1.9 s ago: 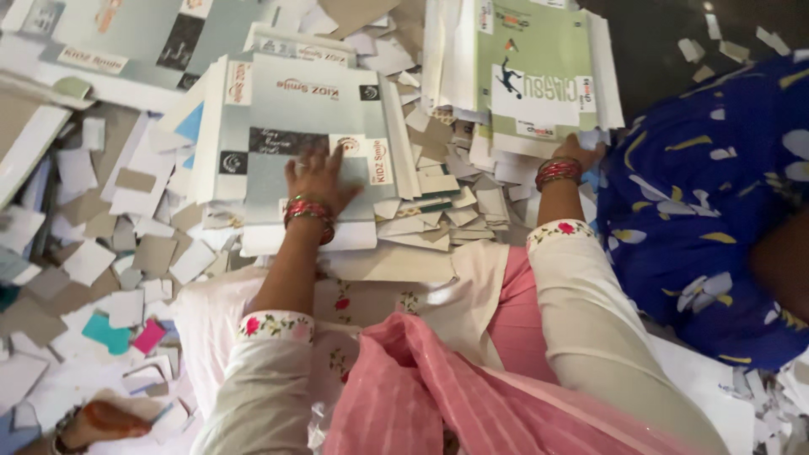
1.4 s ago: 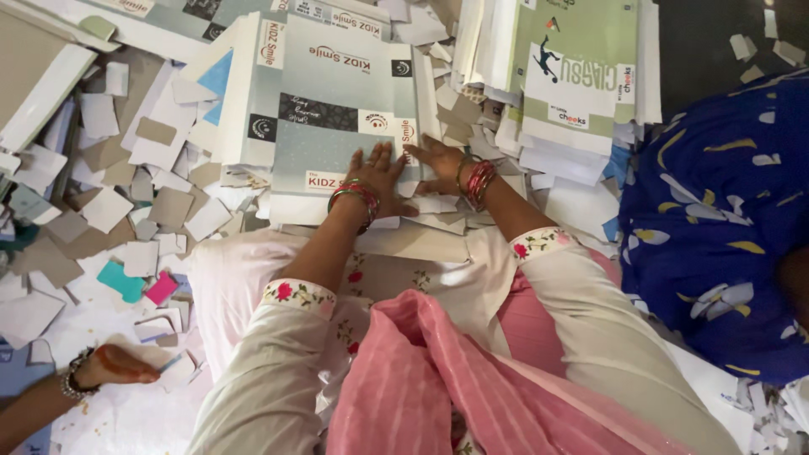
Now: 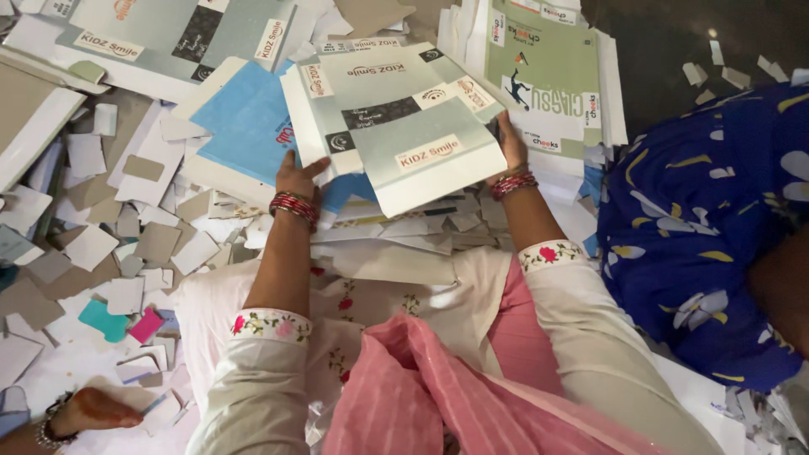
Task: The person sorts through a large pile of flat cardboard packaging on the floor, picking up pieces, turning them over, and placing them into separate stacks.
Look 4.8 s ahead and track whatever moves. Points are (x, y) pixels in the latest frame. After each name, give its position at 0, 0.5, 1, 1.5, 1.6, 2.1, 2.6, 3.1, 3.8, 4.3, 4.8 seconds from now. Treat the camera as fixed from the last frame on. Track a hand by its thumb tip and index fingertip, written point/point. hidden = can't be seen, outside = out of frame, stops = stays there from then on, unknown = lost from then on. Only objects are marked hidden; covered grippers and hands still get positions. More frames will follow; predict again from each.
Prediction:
grey KIDZ Smile carton blanks: (394, 120) (382, 110) (381, 125) (391, 99) (393, 100) (558, 64) (552, 87) (538, 94) (493, 117) stops
blue Kid Cub carton blank: (253, 129) (253, 129) (253, 129) (253, 129) (253, 129) (253, 129) (253, 129) (253, 129) (271, 152) (282, 150) (323, 122)
left hand: (324, 163)/(302, 150) (321, 157)/(297, 128) (350, 176)/(327, 159) (340, 170)/(324, 164) (339, 165)/(322, 152) (335, 147)/(318, 138) (342, 162)/(330, 146) (343, 170)/(339, 148) (353, 173)/(352, 159) (399, 200)/(406, 177) (337, 175)/(353, 154)
right hand: (501, 115)/(497, 106) (510, 137)/(485, 90) (446, 174)/(445, 166) (470, 154)/(461, 130) (470, 154)/(462, 131) (554, 114)/(560, 100) (542, 152)/(538, 158) (559, 158)/(540, 154) (405, 200)/(385, 186) (445, 147)/(420, 136) (450, 153)/(437, 134)

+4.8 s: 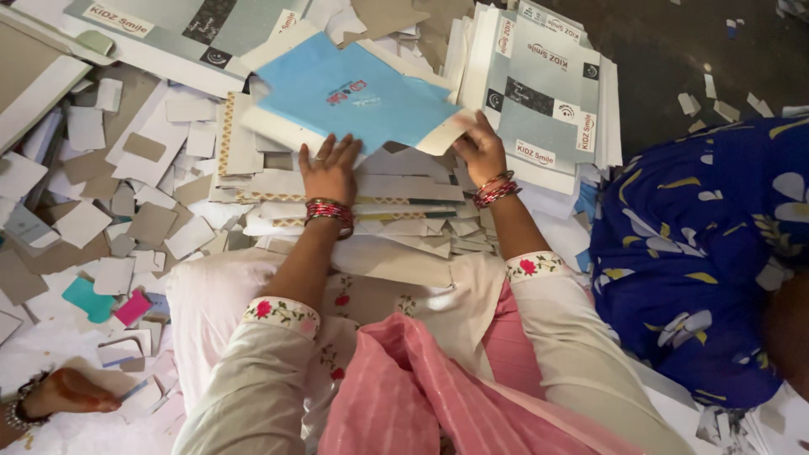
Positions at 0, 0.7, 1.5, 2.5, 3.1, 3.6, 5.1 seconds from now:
blue Kid Cub carton blank: (351, 96) (349, 118) (575, 77) (559, 86) stops
brown carton blank with gold-patterned flaps: (284, 171) (284, 171) (284, 171) (284, 171) (344, 143) (348, 140) (365, 140)
left hand: (342, 160)/(360, 139) (373, 183)/(380, 186) (378, 171)/(387, 164) (389, 202)/(385, 168) (329, 156)/(299, 125) (321, 168)/(312, 151) (251, 107)/(261, 114)
right hand: (457, 148)/(446, 127) (433, 168)/(437, 158) (567, 143)/(556, 150) (449, 168)/(452, 141) (407, 215)/(404, 184) (406, 221)/(398, 186) (436, 189)/(432, 182)

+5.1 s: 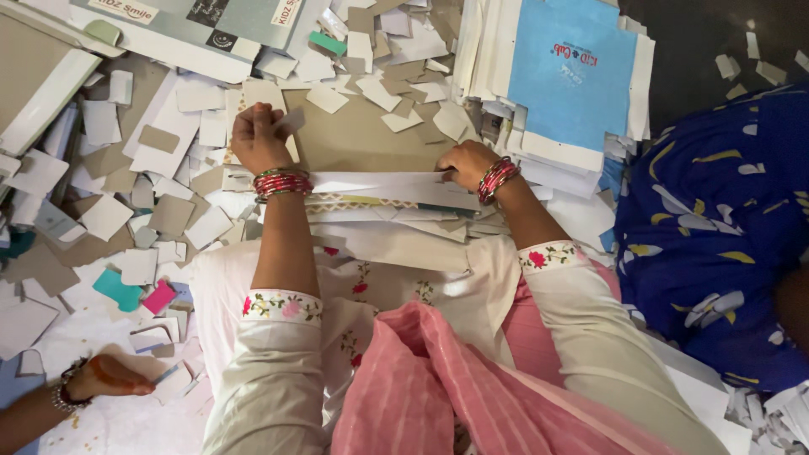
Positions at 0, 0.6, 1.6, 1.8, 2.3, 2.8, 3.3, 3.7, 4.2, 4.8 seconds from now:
grey KIDZ Smile carton blanks: (183, 25) (183, 25) outside outside outside outside (72, 122) (40, 206) (62, 197) (131, 199)
brown carton blank with white flaps marked SIZE 10x14: hidden hidden outside outside outside outside (258, 154) (320, 174) (376, 160) (453, 149)
brown carton blank with gold-patterned flaps: (348, 139) (347, 141) (331, 112) (335, 100) (349, 110) (352, 115) (361, 180) (357, 209) (390, 220) (390, 220)
left hand: (257, 103)/(267, 110) (390, 199)/(394, 170) (233, 20)/(256, 24) (234, 10)/(257, 22) outside (196, 30)/(216, 37) (11, 195)/(39, 191) (176, 234)/(189, 235) (224, 209)/(241, 206) (312, 255)/(343, 260)
right hand: (446, 178)/(442, 171) (430, 224)/(411, 189) (402, 223)/(372, 189) (400, 219)/(380, 171) (401, 221)/(375, 200) (394, 220)/(369, 177) (395, 223)/(388, 202) (409, 221)/(403, 183) (405, 189)/(406, 152) (443, 139)/(433, 126)

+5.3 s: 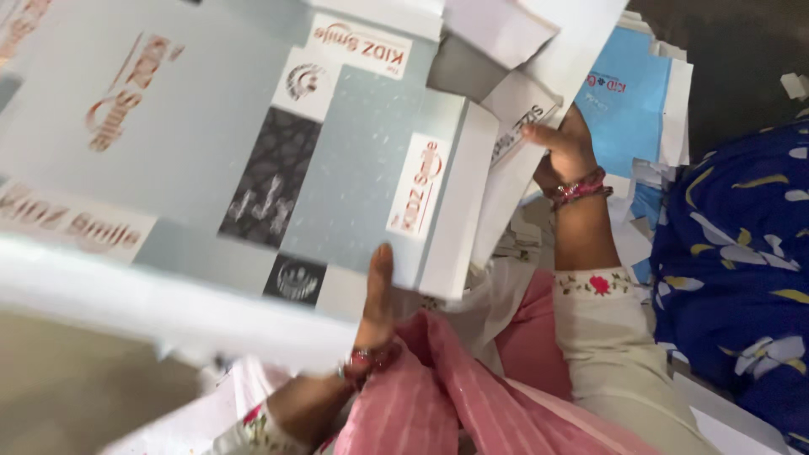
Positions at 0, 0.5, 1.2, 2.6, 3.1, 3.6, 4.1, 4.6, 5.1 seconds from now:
grey KIDZ Smile carton blanks: (215, 152) (304, 137) (314, 138) (374, 143) (438, 149) (539, 42) (597, 98) (583, 95) (583, 95)
brown carton blank with white flaps marked SIZE 10x14: (518, 95) (410, 84) (390, 91) stops
left hand: (375, 259)/(383, 234) (348, 204)/(348, 204) (384, 188)/(377, 178) (422, 215)/(418, 204) (409, 210)/(385, 186) (394, 197)/(379, 180) (396, 203)/(384, 186) (392, 183)/(391, 162) (357, 181)/(337, 156)
right hand: (528, 132)/(528, 82) (451, 164)/(462, 142) (440, 180)/(443, 165) (495, 147)/(496, 127) (556, 160)/(554, 138) (614, 132)/(631, 120) (573, 177)/(566, 185) (530, 173)/(536, 204) (467, 193)/(472, 177)

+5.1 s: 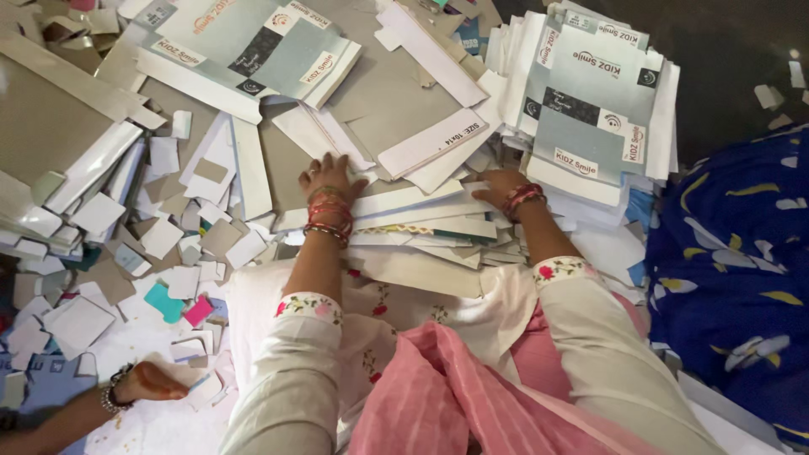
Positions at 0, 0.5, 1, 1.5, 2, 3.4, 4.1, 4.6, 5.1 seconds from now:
grey KIDZ Smile carton blanks: (240, 44) (240, 44) (240, 44) (240, 44) (240, 44) (424, 70) (394, 120) (390, 116) (405, 107)
left hand: (365, 184)/(344, 159) (354, 163)/(327, 140) (282, 132)/(245, 115) (279, 122)/(247, 107) (281, 106)/(244, 91) (443, 224)/(448, 209) (388, 185)/(384, 197) (358, 168)/(364, 170) (370, 168)/(380, 171)
right hand: (473, 194)/(477, 179) (467, 199)/(471, 178) (464, 199)/(473, 180) (462, 190)/(468, 171) (470, 194)/(469, 170) (500, 148)/(507, 125) (439, 187)/(437, 172) (429, 187)/(433, 161) (434, 183)/(434, 159)

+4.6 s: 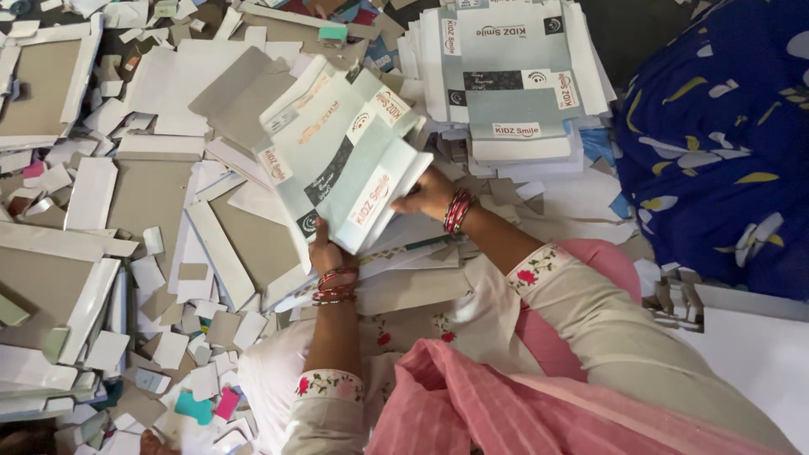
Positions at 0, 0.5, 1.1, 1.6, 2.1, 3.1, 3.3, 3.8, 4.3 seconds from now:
grey KIDZ Smile carton blanks: (335, 158) (347, 144) (390, 145) (368, 146) (374, 187) (326, 140) (301, 161) (317, 150) (301, 153)
left hand: (326, 217)/(334, 215) (335, 214)/(347, 211) (339, 220)/(339, 237) (327, 218)/(333, 234) (390, 234)/(380, 249) (352, 218)/(356, 215) (336, 214)/(339, 211) (367, 221)/(368, 227) (354, 215)/(358, 224)
right hand: (396, 210)/(391, 183) (401, 204)/(393, 181) (413, 222)/(395, 202) (466, 119)/(450, 114) (411, 167)/(428, 179) (453, 129)/(442, 119) (401, 165)/(396, 143) (409, 191)/(400, 165) (409, 168)/(409, 147)

